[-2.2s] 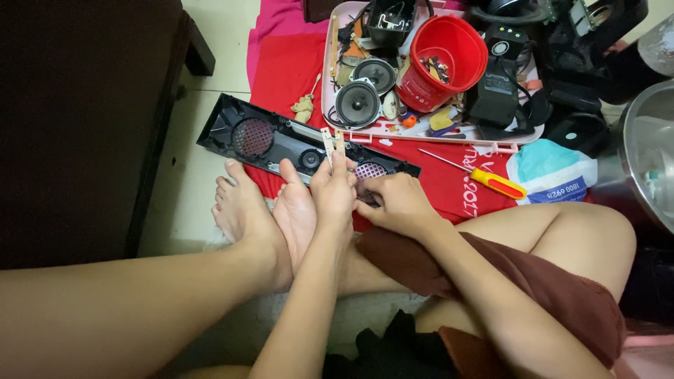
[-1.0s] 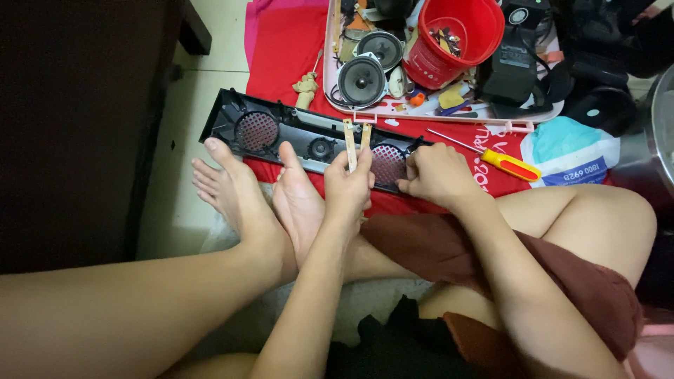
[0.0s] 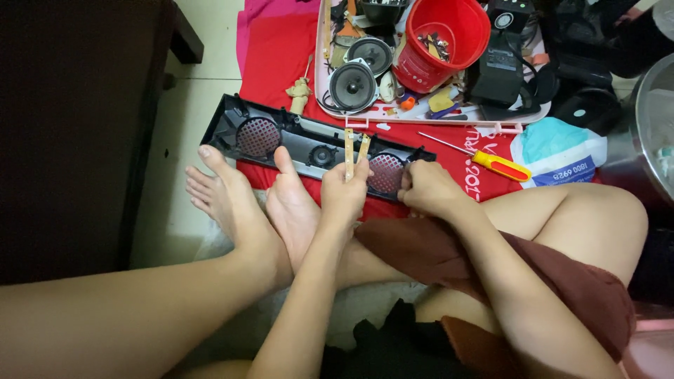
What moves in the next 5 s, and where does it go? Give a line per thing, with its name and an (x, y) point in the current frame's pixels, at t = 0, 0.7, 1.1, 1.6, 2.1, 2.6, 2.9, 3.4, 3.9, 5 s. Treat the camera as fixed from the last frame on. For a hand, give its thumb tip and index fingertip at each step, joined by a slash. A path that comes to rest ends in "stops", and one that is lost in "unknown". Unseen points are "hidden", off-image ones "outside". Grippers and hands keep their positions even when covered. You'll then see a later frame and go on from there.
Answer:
black plastic speaker housing: (320, 151) (320, 154) (336, 154) (349, 154) stops
thin green and tan circuit strip: (363, 154) (359, 143) (361, 140) (391, 158) (391, 154) (385, 151) (378, 146) (377, 146) (383, 144) (408, 129)
thin green and tan circuit strip: (349, 154) (345, 143) (348, 141) (379, 149) (342, 146) (334, 140) (333, 134) (340, 130) (346, 120) (364, 144)
left hand: (364, 161)/(370, 175) (359, 150)/(369, 163) (356, 151)/(372, 158) (379, 168)/(389, 183) (365, 155)/(365, 179) (360, 163)/(352, 162) (358, 152)/(354, 151) (355, 151)/(359, 149) (347, 146)/(360, 146) (364, 166)/(369, 152)
right hand: (398, 196)/(408, 197) (414, 176)/(412, 180) (428, 170)/(438, 171) (400, 142)/(397, 128) (416, 141)/(414, 134) (421, 143)/(421, 124) (417, 148)/(420, 131) (416, 153)/(418, 136) (415, 156)/(420, 141) (402, 140)/(400, 127)

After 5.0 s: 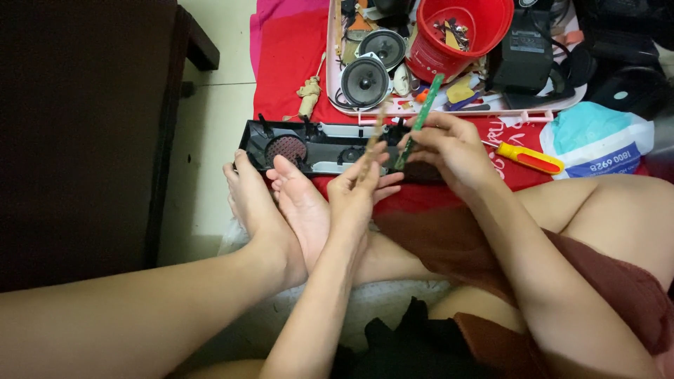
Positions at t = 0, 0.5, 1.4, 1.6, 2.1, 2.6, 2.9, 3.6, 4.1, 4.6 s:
black plastic speaker housing: (356, 152) (356, 152) (369, 158) stops
thin green and tan circuit strip: (419, 121) (411, 112) (361, 166) (362, 167) (361, 166) (362, 168) (363, 169) (361, 173) (366, 161) (362, 177)
thin green and tan circuit strip: (374, 139) (303, 144) (317, 175) (323, 174) (315, 172) stops
left hand: (374, 162)/(379, 147) (340, 154)/(324, 173) (332, 178)/(357, 181) (365, 165)/(357, 184) (358, 166)/(347, 188) (358, 167)/(345, 187) (358, 169)/(343, 184) (354, 169)/(347, 187) stops
right hand: (413, 133)/(411, 120) (414, 127)/(408, 125) (365, 169)/(364, 162) (369, 168)/(365, 166) (367, 169)/(363, 167) (368, 173)/(361, 166) (366, 174)/(363, 165) (361, 178)/(358, 172) (371, 165)/(366, 161) (366, 181)/(364, 173)

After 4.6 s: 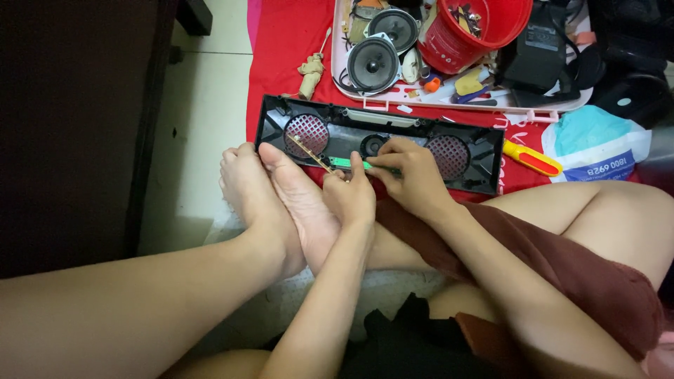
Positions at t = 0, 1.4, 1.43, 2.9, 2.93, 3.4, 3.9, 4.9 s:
thin green and tan circuit strip: (368, 166) (378, 170) stops
right hand: (371, 171)/(369, 163) (422, 186)/(424, 177) (422, 187)/(423, 178) (424, 183)/(428, 173) (424, 184)/(428, 174) (424, 182)/(427, 175) (427, 186)/(430, 177) (425, 179)/(426, 171)

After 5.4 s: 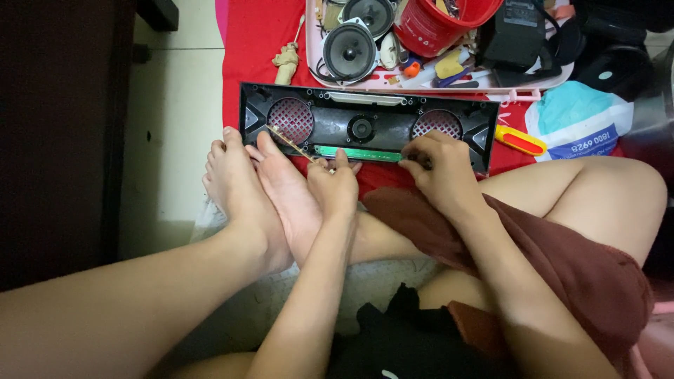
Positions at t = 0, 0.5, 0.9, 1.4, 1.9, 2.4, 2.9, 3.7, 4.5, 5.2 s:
right hand: (403, 164)/(406, 156) (403, 164)/(406, 155) (404, 163)/(408, 154) (407, 164)/(411, 149) (406, 161)/(408, 151) (384, 166)/(385, 153) (358, 169)/(354, 145) (363, 176)/(360, 153) (373, 185)/(375, 153) (366, 184)/(370, 158)

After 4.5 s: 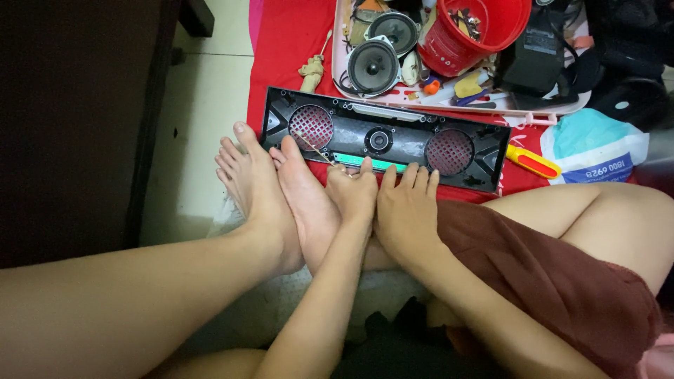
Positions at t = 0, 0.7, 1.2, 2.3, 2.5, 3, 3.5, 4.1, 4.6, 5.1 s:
black plastic speaker housing: (381, 141) (379, 140) (383, 141) (388, 142) (394, 139) (394, 139) (394, 139) (376, 150) (366, 148) (364, 149)
thin green and tan circuit strip: (376, 164) (375, 164) (377, 165) (389, 171) stops
thin green and tan circuit strip: (317, 152) (315, 152) (318, 153) (357, 125) (376, 126) (408, 120) (410, 116) (404, 116) (379, 122) (378, 121)
left hand: (368, 161)/(350, 171) (368, 161)/(351, 171) (369, 159)/(352, 171) (363, 152)/(382, 163) (379, 151)/(390, 155) (401, 152)/(399, 142) (400, 151)/(396, 138) (381, 163)/(373, 137) (375, 164)/(368, 143) (370, 161)/(366, 143)
right hand: (390, 198)/(394, 168) (383, 197)/(389, 172) (380, 193)/(377, 170) (399, 176)/(386, 166) (405, 149)/(393, 137) (403, 133)/(400, 124) (400, 134)/(398, 119) (404, 131)/(406, 118) (382, 126)/(377, 120) (383, 124)/(376, 121)

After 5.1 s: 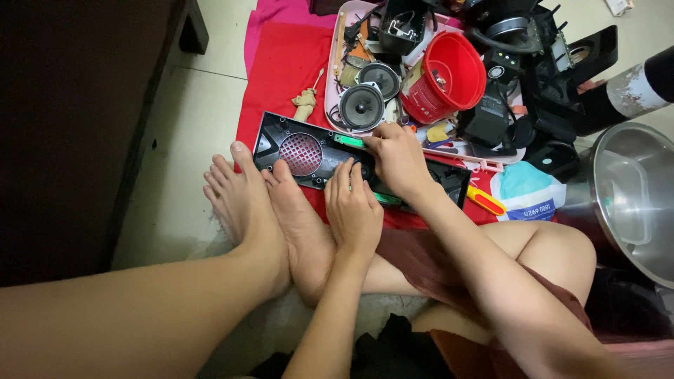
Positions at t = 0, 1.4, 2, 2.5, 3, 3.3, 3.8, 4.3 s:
black plastic speaker housing: (360, 168) (368, 165) (374, 166) stops
thin green and tan circuit strip: (365, 144) (378, 145) (382, 146) (382, 146) (379, 145) (378, 147) (369, 145) (373, 144)
left hand: (363, 180)/(360, 163) (369, 169)/(361, 130) (374, 167)/(365, 130) (372, 169)/(365, 130) (399, 170)/(395, 135) (407, 165)/(408, 134) (400, 170)/(402, 138) (393, 168)/(402, 142)
right hand: (370, 148)/(363, 144) (407, 160)/(411, 151) (410, 160)/(415, 153) (410, 160)/(415, 152) (413, 160)/(416, 153) (413, 161)/(417, 153) (410, 127)/(417, 98) (416, 131)/(423, 112)

